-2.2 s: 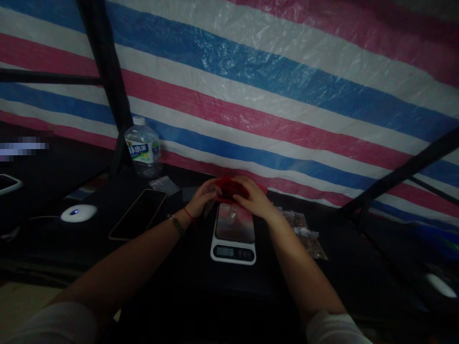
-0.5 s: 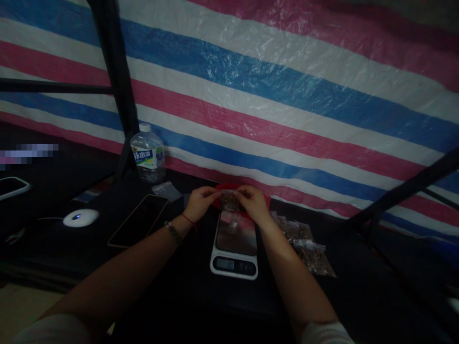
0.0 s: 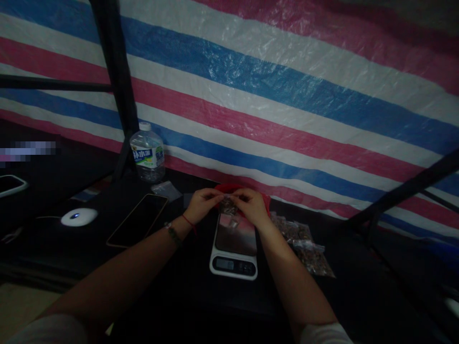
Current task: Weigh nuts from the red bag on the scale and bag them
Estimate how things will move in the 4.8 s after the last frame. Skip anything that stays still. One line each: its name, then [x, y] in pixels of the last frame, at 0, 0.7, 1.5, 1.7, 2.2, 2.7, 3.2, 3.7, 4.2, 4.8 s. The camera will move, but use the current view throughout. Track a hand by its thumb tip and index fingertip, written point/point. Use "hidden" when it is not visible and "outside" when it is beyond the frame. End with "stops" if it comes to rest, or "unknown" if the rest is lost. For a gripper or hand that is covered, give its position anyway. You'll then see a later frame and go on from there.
small zip bag filled with nuts: [228, 204] [227, 209] [305, 232] [300, 243] stops
empty clear zip bag: hidden hidden hidden hidden hidden [220, 197] [227, 204] [228, 204] [229, 209] [221, 207]
left hand: [224, 197]/[224, 197] [226, 200]/[226, 200] [211, 191]/[208, 183] [214, 207]/[212, 188] [209, 193]/[204, 177] [226, 206]/[223, 185] [230, 216]/[231, 192] [222, 212]/[230, 194] [223, 221]/[230, 192] [222, 220]/[233, 198]
right hand: [230, 197]/[230, 199] [228, 201]/[226, 202] [314, 226]/[313, 226] [310, 234]/[309, 235] [276, 211]/[273, 209] [227, 197]/[223, 202] [232, 210]/[228, 208] [231, 213]/[223, 208] [232, 215]/[221, 204] [238, 199]/[231, 202]

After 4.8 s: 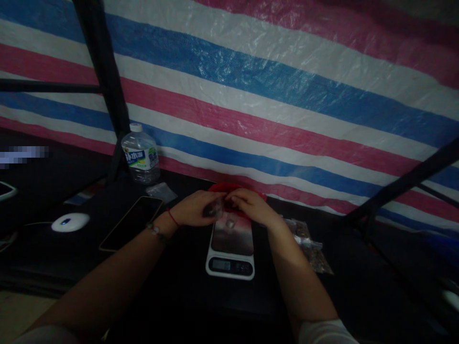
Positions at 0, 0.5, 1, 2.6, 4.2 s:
empty clear zip bag: [214, 208] [201, 229] stops
left hand: [217, 220]/[228, 198] [220, 205]/[222, 208] [229, 210]/[230, 208] unknown
right hand: [232, 199]/[226, 202] [238, 206]/[230, 206] [237, 213]/[232, 209] [236, 200]/[231, 199] [250, 201]/[249, 193]

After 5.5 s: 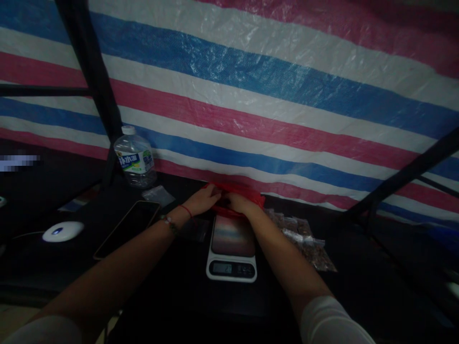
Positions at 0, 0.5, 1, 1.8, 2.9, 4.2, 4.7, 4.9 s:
left hand: [221, 195]/[220, 191] [224, 199]/[223, 195] [230, 201]/[229, 195] [229, 205]/[226, 197] [213, 190]/[211, 184] [228, 207]/[226, 202] [228, 204]/[226, 199] [228, 203]/[226, 197]
right hand: [225, 206]/[217, 204] [234, 209]/[228, 204] [239, 205]/[233, 205] [227, 196]/[225, 196] unknown

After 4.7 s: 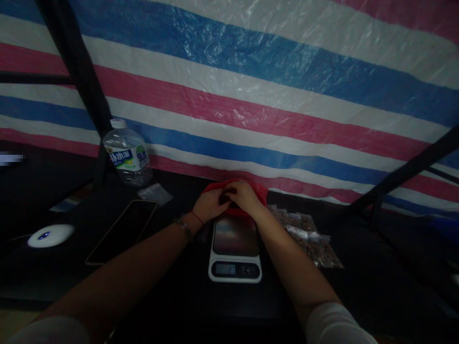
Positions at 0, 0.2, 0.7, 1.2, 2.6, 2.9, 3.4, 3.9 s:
left hand: [229, 201]/[227, 196] [229, 201]/[227, 194] [227, 194]/[223, 185] [228, 201]/[224, 196] [223, 192]/[219, 183] stops
right hand: [228, 193]/[223, 192] [235, 186]/[227, 186] unknown

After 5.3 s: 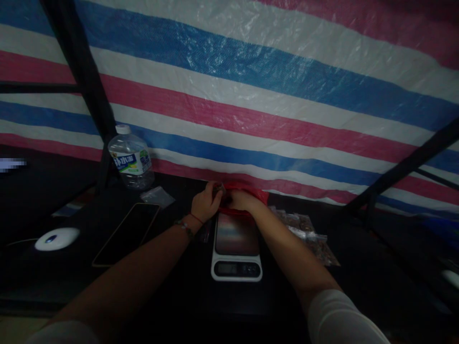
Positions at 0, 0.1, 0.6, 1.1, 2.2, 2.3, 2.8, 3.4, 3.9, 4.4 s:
handful of nuts: [218, 190] [218, 190] [222, 196] [223, 199] [221, 196] [221, 196] [221, 196] [222, 197] stops
left hand: [220, 192]/[216, 183] [220, 192]/[217, 184] [226, 198]/[223, 189] [228, 202]/[225, 195] [227, 200]/[225, 188] [227, 199]/[227, 189] [227, 199]/[227, 188] [228, 201]/[228, 191] [228, 203]/[227, 192] [229, 204]/[230, 195]
right hand: [228, 205]/[223, 205] [227, 207]/[222, 207] [228, 204]/[225, 204] [233, 195]/[228, 194] [233, 194]/[227, 194] [233, 193]/[227, 194] [236, 190]/[231, 192] [236, 203]/[231, 206] [233, 192]/[228, 191] [234, 194]/[227, 194]

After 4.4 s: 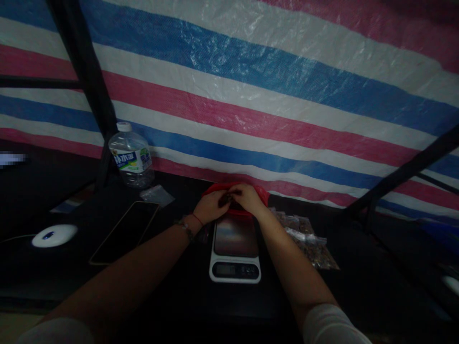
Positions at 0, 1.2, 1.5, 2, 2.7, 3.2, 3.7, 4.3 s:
handful of nuts: [224, 200] [223, 198] [223, 199] [223, 198] [224, 199] [224, 199] [235, 221] [241, 227]
left hand: [229, 204]/[230, 195] [228, 203]/[228, 193] [228, 204]/[229, 194] [228, 204]/[229, 194] [229, 204]/[230, 192] [229, 204]/[229, 191] [237, 230]/[248, 208] [201, 245]/[214, 220]
right hand: [234, 194]/[227, 194] [235, 193]/[227, 192] [234, 194]/[226, 193] [235, 193]/[228, 191] [233, 192]/[227, 191] [234, 190]/[229, 191] [243, 181]/[237, 181] [249, 180]/[243, 182]

